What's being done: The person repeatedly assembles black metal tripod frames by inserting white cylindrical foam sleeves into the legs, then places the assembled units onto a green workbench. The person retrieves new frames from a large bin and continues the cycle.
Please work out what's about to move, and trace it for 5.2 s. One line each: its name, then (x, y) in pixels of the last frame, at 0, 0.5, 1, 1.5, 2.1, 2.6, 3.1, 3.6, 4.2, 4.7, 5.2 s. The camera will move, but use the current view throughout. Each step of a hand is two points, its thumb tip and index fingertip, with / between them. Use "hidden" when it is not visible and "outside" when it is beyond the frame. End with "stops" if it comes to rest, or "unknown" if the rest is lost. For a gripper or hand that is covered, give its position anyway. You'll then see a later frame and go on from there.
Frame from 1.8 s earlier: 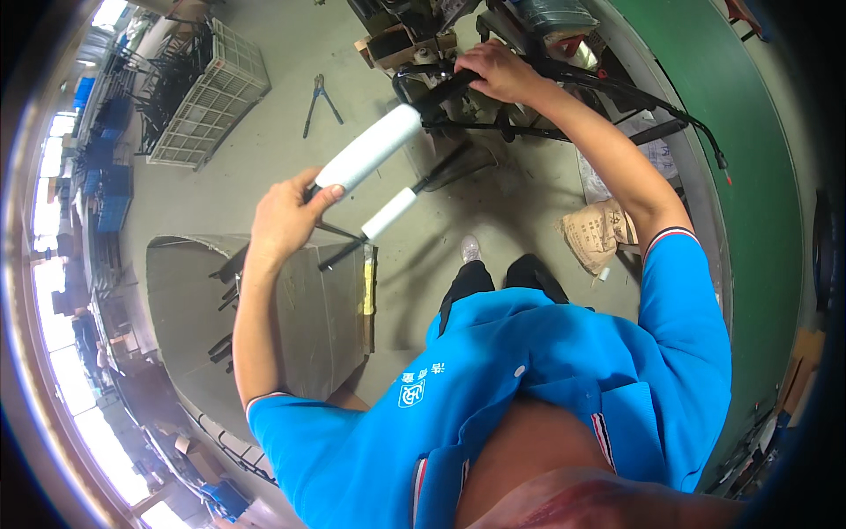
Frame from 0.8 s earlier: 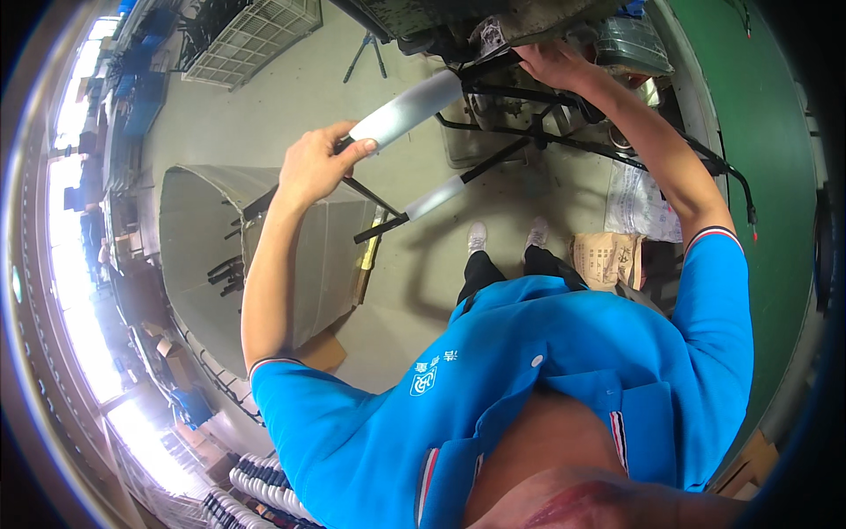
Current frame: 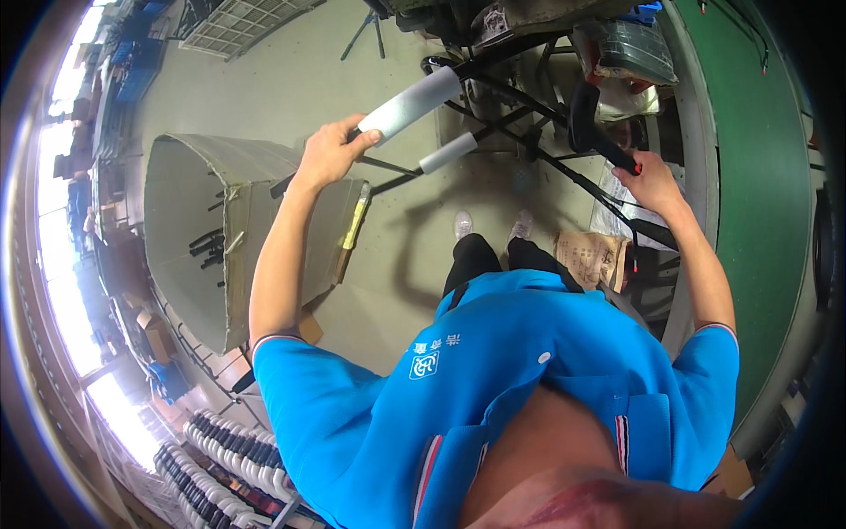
black tube frame assembly with white foam sleeves: (492, 106) (497, 106) (495, 106) (492, 94) (500, 153) (421, 284) (377, 333) (356, 313) (445, 223) (419, 208) (420, 201)
left hand: (379, 136)/(369, 134) (389, 135)/(382, 135) (387, 138)/(380, 135) (368, 122)/(363, 124) (388, 143)/(382, 153) (386, 318)/(385, 303) (295, 384)/(303, 338) (353, 340)/(343, 318) (400, 316)/(395, 293) (372, 305)/(374, 280) (351, 287)/(357, 263)
right hand: (617, 174)/(624, 158) (621, 174)/(629, 166) (619, 177)/(625, 164) (636, 172)/(645, 170) (605, 213)/(613, 217) (501, 295)/(510, 287) (549, 235)/(523, 185) (405, 343)/(362, 310) (434, 25)/(440, 22) (490, 55)/(488, 62) (484, 62)/(483, 63)

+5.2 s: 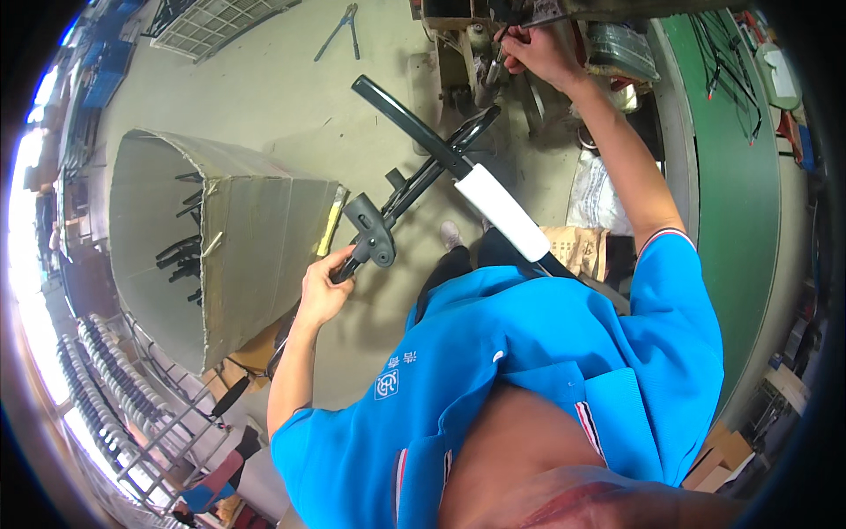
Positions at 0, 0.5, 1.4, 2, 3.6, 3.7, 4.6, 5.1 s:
black tube frame assembly with white foam sleeves: (423, 183) (438, 147) (460, 89) (457, 86) (459, 94) (461, 94) (462, 85) (452, 73)
left hand: (348, 280)/(354, 252) (358, 226)/(353, 209) (383, 176)/(374, 185) (387, 172)/(378, 184) (384, 178)/(380, 175) (388, 176)/(384, 172) (383, 168)/(375, 169) (374, 156)/(364, 158)
right hand: (500, 40)/(497, 42) (520, 195)/(519, 150) (566, 129)/(558, 105) (565, 121)/(555, 103) (495, 59)/(494, 46) (498, 64)/(500, 30) (536, 80)/(499, 39) (532, 68)/(499, 31)

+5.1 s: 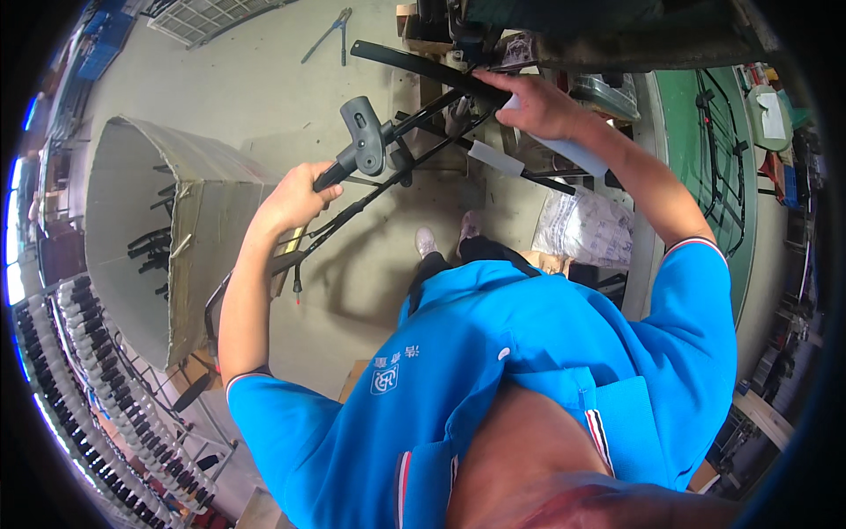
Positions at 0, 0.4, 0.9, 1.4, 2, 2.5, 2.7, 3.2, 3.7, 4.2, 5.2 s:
black tube frame assembly with white foam sleeves: (423, 116) (420, 113) (413, 123) (427, 116) (423, 119) (461, 85) (458, 79) (513, 190) (724, 462) (660, 418) (660, 418)
left hand: (340, 191)/(331, 191) (338, 184)/(331, 183) (344, 187)/(335, 192) (347, 179)/(335, 187) (347, 178)/(338, 184) (361, 155)/(357, 151) (362, 181)/(363, 169) (358, 289)/(364, 263) (721, 465)/(726, 463) (576, 291)/(586, 279) (382, 29)/(377, 24)
right hand: (503, 118)/(477, 75) (501, 102)/(469, 66) (492, 102)/(466, 72) (501, 109)/(496, 56) (521, 121)/(520, 91) (544, 92)/(534, 59) (566, 109)/(555, 71) (708, 305)/(715, 288) (679, 521)/outside (651, 377)/(655, 375) (579, 24)/(575, 23)

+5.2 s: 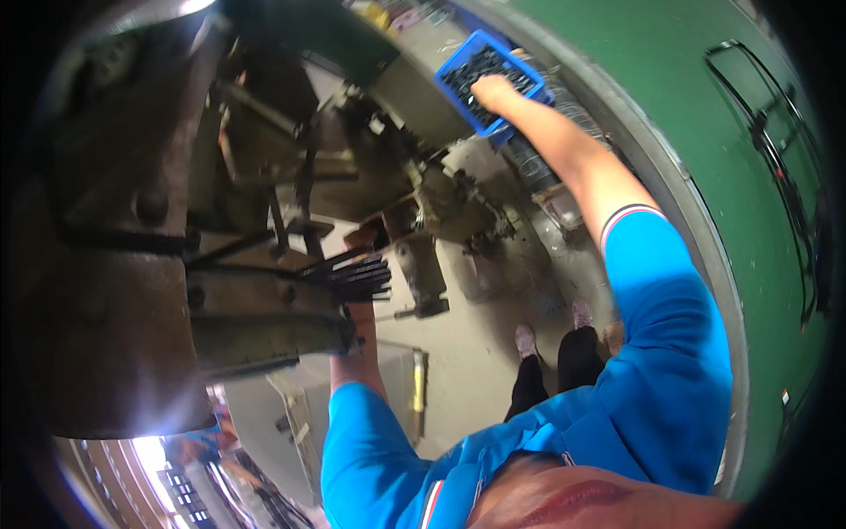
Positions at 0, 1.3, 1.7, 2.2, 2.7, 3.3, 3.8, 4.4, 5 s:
black folding handle frame with red buttons: (773, 159) (790, 187) (773, 218) (616, 328) (549, 258) (538, 260) (511, 282) (509, 247) (555, 225)
large gray bin of black tubes: (311, 403) (311, 403) (311, 403) (311, 403) (311, 403) (311, 403) (311, 403) (327, 437) (347, 440)
left hand: (363, 223)/(359, 219) (353, 293)/(358, 287) (577, 305)/(572, 278) (372, 350)/(395, 342) (358, 264)/(362, 261) (362, 284)/(371, 285) (356, 345)/(338, 343) (382, 457)/(377, 463) (382, 468)/(377, 467)
right hand: (497, 89)/(495, 89) (804, 210)/(806, 215) (814, 288)/(812, 289) (693, 408)/(691, 420) (600, 308)/(601, 321) (586, 294)/(591, 304) (357, 303)/(356, 293) (391, 269)/(385, 263) (365, 338)/(359, 330)

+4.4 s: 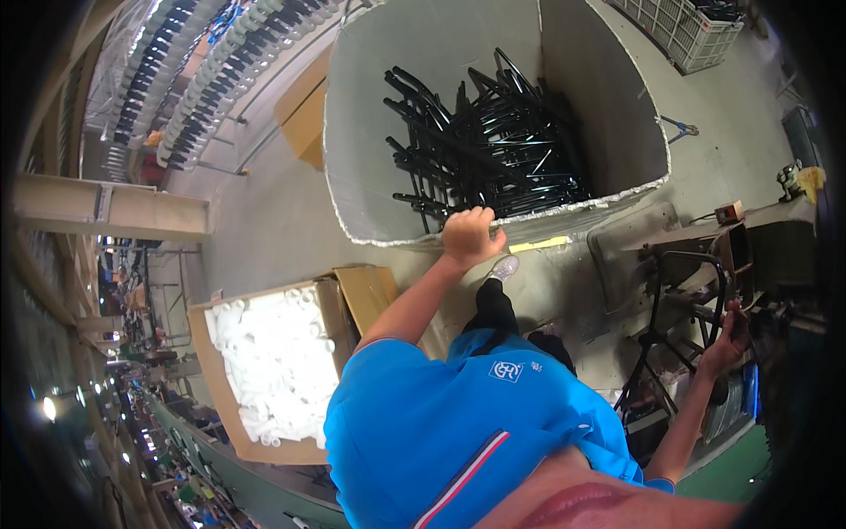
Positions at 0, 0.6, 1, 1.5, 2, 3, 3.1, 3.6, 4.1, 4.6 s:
black folding handle frame with red buttons: (677, 344) (682, 386) stops
black H-shaped tube leg frame: hidden hidden (486, 149) (488, 83) outside (456, 448) (445, 458) (459, 481) (478, 471) (551, 448)
white foam sleeve: hidden hidden hidden hidden hidden hidden (332, 431) (338, 456) (488, 490) (559, 407)
white foam sleeve: hidden hidden hidden hidden hidden hidden hidden (332, 458) (467, 495) outside
large gray bin of black tubes: (489, 126) (477, 139) (489, 120) (480, 112) (524, 150) stops
left hand: (498, 229)/(487, 222) (485, 236)/(481, 224) (486, 166)/(492, 152) (475, 83)/(480, 74) unknown
right hand: (733, 313)/(737, 304) (715, 311)/(725, 312) (558, 201)/(562, 204) (559, 192)/(564, 197) (558, 141)/(565, 133) (349, 453)/(333, 456) (338, 429)/(325, 431) (349, 454)/(349, 451) (455, 472)/(488, 485) outside/(541, 519)

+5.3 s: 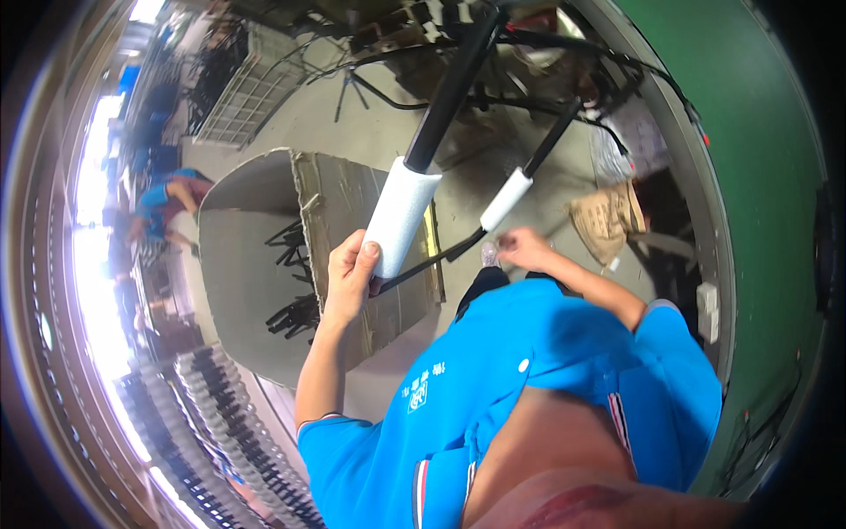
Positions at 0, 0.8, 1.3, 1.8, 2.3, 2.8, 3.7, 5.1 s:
black folding handle frame with red buttons: (529, 79) (529, 79) (529, 79) (529, 79) (529, 79) (513, 66) (506, 70) (524, 93)
black H-shaped tube leg frame: (456, 198) (367, 144) (364, 120) (374, 126) (359, 121) (362, 112) (362, 116) (373, 112)
white foam sleeve: (400, 216) (338, 136) (337, 102) (336, 101) (333, 98) (342, 101) (338, 102) (354, 104)
white foam sleeve: (506, 198) (380, 173) (389, 133) (391, 131) (369, 130) (382, 123) (391, 129) (393, 119)
left hand: (375, 240)/(383, 253) (324, 155)/(325, 164) (324, 115)/(325, 135) (323, 113)/(322, 133) (325, 108)/(315, 136) (334, 114)/(325, 138) (327, 113)/(323, 130) (344, 111)/(344, 130)
right hand: (504, 230)/(503, 213) (418, 49)/(404, 43) (411, 32)/(394, 26) (419, 39)/(404, 29) (408, 36)/(391, 34) (495, 27)/(489, 11) (509, 36)/(499, 23) (517, 66)/(514, 50)

